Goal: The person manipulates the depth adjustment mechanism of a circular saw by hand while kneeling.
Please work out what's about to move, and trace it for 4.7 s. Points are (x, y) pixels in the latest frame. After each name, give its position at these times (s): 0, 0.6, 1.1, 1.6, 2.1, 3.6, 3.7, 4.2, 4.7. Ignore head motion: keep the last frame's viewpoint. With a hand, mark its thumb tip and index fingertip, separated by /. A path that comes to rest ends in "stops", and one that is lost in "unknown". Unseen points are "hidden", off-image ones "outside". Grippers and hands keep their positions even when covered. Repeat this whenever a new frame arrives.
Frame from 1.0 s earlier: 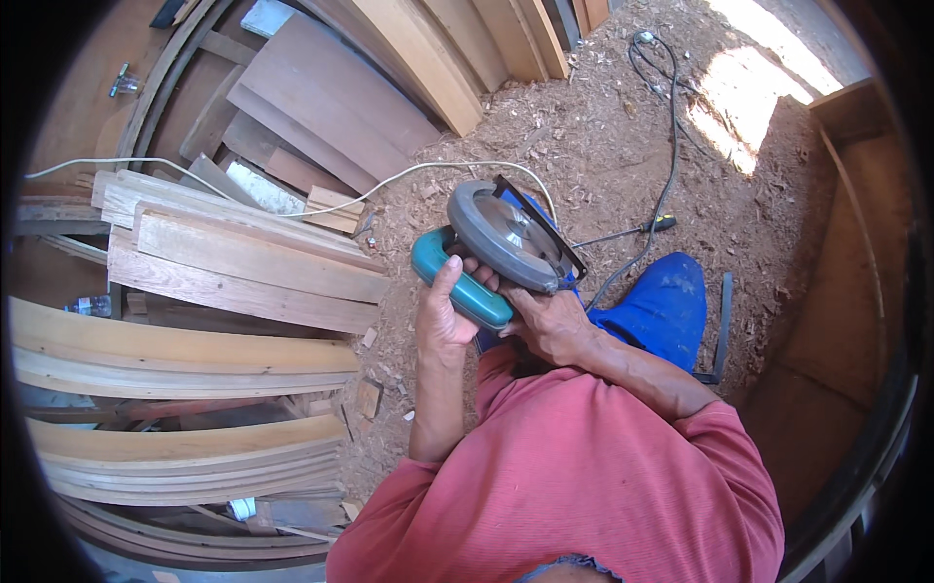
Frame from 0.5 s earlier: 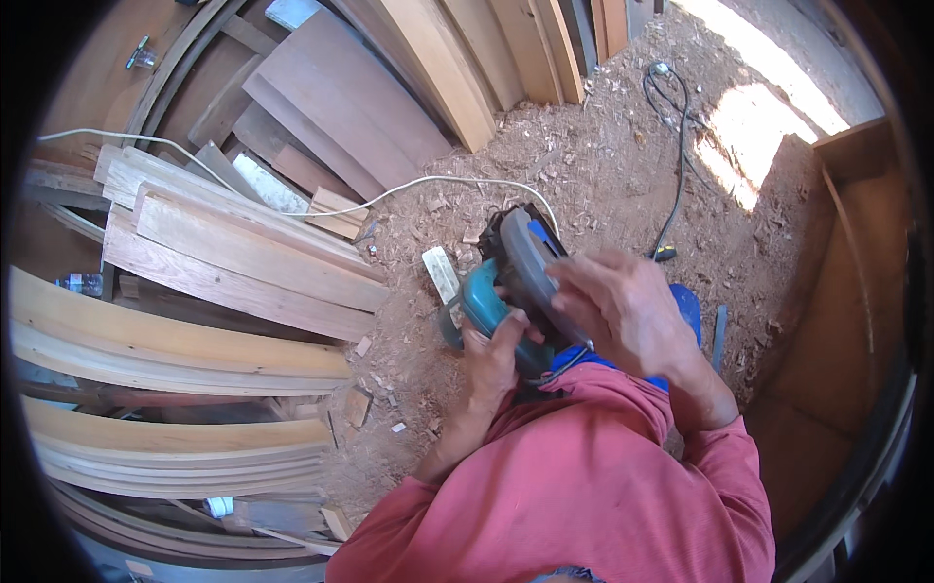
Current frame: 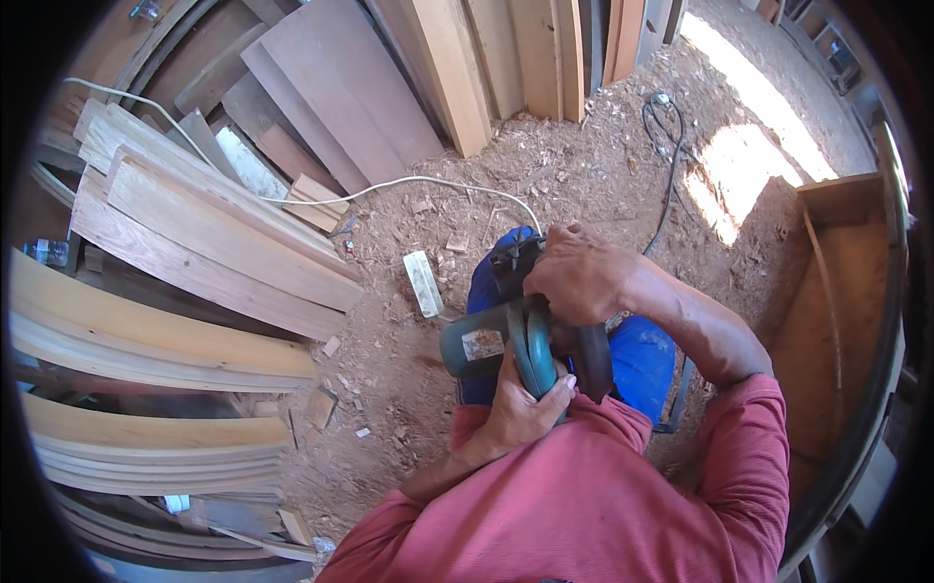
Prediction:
teal and grey circular saw: (525, 324) (528, 323) (521, 311) (512, 301) (518, 292) (536, 298) (533, 305) (536, 319) (534, 325)
left hand: (568, 380)/(547, 340) (577, 373)/(557, 328) (563, 349)/(542, 301) (511, 329)/(503, 297) (492, 318)/(505, 287) (504, 307)/(521, 254) (494, 325)/(518, 280) (491, 314)/(511, 297) (490, 325)/(511, 311)
right hand: (555, 307)/(545, 295) (549, 299)/(542, 282) (554, 334)/(517, 279) (543, 372)/(544, 315) (519, 373)/(528, 305) (574, 341)/(547, 288) (567, 349)/(542, 302) (551, 359)/(542, 321) (556, 365)/(543, 321)

